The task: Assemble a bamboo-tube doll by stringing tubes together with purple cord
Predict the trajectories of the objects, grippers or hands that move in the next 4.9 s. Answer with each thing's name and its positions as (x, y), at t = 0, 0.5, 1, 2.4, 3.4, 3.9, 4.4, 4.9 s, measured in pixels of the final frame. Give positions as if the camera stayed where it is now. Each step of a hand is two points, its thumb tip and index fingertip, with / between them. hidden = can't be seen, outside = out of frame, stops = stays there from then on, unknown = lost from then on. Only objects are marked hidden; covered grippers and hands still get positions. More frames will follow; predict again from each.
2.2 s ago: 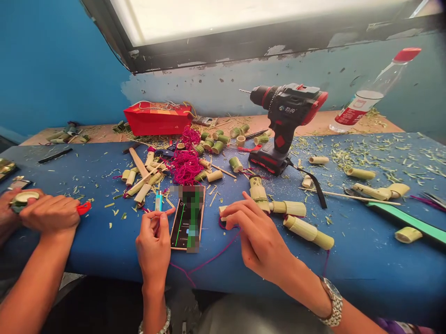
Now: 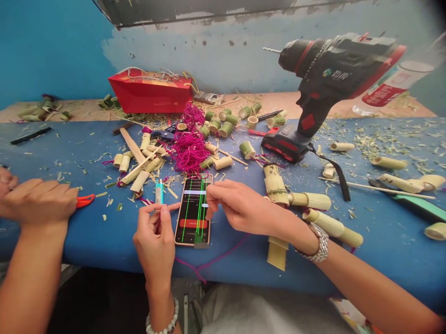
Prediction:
purple cord strand: (205, 265) (203, 267) (235, 259) (280, 236) (277, 237) (273, 234) (277, 231) (273, 201)
left hand: (168, 207)/(165, 211) (167, 207)/(165, 212) (202, 237)/(204, 244) (304, 270)/(307, 269) (294, 264)/(294, 268) (302, 258)/(303, 260) (292, 247)/(298, 256) (269, 198)/(268, 200)
right hand: (229, 206)/(217, 212) (227, 204)/(212, 206) (296, 245)/(285, 250) (312, 265)/(322, 293) (302, 258)/(318, 291) (305, 253)/(319, 287) (313, 251)/(315, 278) (304, 203)/(300, 201)

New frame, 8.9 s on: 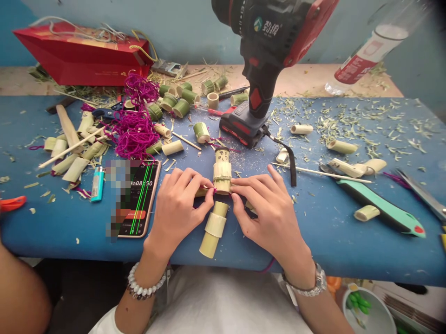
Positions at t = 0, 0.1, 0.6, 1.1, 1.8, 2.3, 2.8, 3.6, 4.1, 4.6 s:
right hand: (235, 195)/(231, 195) (235, 194)/(231, 195) (235, 195)/(231, 196) (234, 196)/(229, 195) (239, 224)/(224, 203) (229, 216)/(219, 190) (229, 210)/(218, 193) (225, 212)/(225, 203) (236, 213)/(233, 212) (241, 192)/(235, 190)

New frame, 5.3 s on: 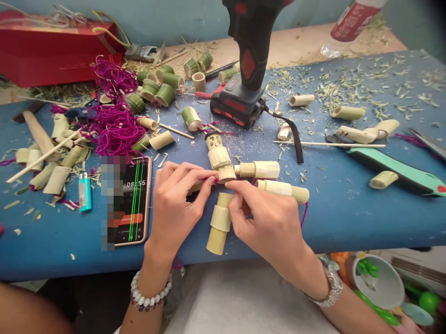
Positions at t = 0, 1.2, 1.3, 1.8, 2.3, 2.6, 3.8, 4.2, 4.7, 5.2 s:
purple cord strand: (215, 180) (213, 184) (213, 183) (212, 183) (215, 180) (216, 180) (214, 180) (208, 179) (209, 183) (212, 190)
left hand: (212, 178)/(216, 176) (199, 186)/(206, 183) (201, 187)/(209, 181) (206, 187)/(211, 186) (205, 180)/(209, 179) (207, 179)/(210, 178) (206, 184)/(207, 186) (202, 189)/(204, 195) (199, 190)/(202, 196) (204, 192)/(208, 198)
right hand: (241, 191)/(226, 188) (217, 189)/(218, 191) (218, 189)/(217, 192) (217, 186)/(213, 196) (248, 183)/(233, 185) (254, 189)/(240, 192) (243, 189)/(230, 184) (215, 171)/(219, 161) (214, 164)/(217, 162) (221, 170)/(222, 164)

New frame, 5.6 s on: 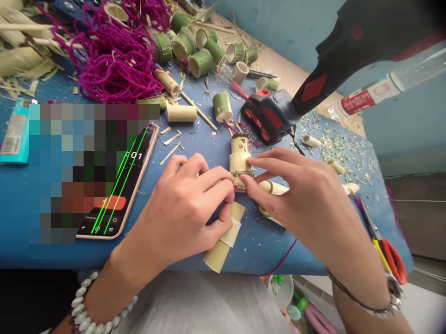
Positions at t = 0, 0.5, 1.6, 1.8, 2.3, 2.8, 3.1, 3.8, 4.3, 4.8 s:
purple cord strand: (235, 188) hidden (235, 189) (237, 188) (239, 189) (239, 188) (238, 186) (231, 180) (243, 186) (225, 221)
bamboo doll body with drawn face: (241, 162) (242, 162) (245, 162) (245, 163) (245, 162) (246, 162) (246, 162) (249, 155) (257, 154) (262, 155)
left hand: (223, 195)/(226, 204) (222, 196)/(228, 205) (229, 182)/(231, 187) (230, 181)/(232, 187) (235, 186)/(240, 187) (230, 185)/(244, 184) (219, 183)/(242, 182) (227, 181)/(242, 180) (224, 182)/(236, 181) (230, 185)/(246, 191)
right hand: (249, 174)/(246, 170) (245, 173)/(250, 177) (263, 191)/(246, 185) (261, 189)/(246, 183) (261, 188)/(251, 186) (264, 190)/(252, 186) (261, 190)/(250, 186) (243, 185)/(235, 187) (257, 186)/(252, 190) (261, 185)/(250, 190)

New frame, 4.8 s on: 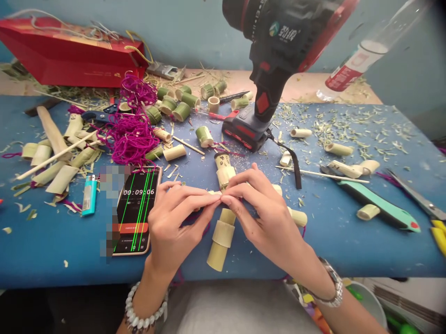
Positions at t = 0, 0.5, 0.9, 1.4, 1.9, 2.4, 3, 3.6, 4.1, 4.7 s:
purple cord strand: (208, 227) (226, 199) stops
left hand: (212, 199)/(219, 202) (217, 195)/(221, 198) (221, 195)/(223, 199) (222, 196)/(227, 197) (221, 199)/(226, 198) (220, 198)/(227, 195) (222, 197)/(227, 198) (218, 198)/(231, 193) stops
right hand: (230, 195)/(224, 200) (247, 191)/(237, 191) (245, 193)/(238, 192) (246, 193)/(239, 192) (246, 194)/(240, 194) (247, 194)/(241, 194) (246, 195)/(241, 196) stops

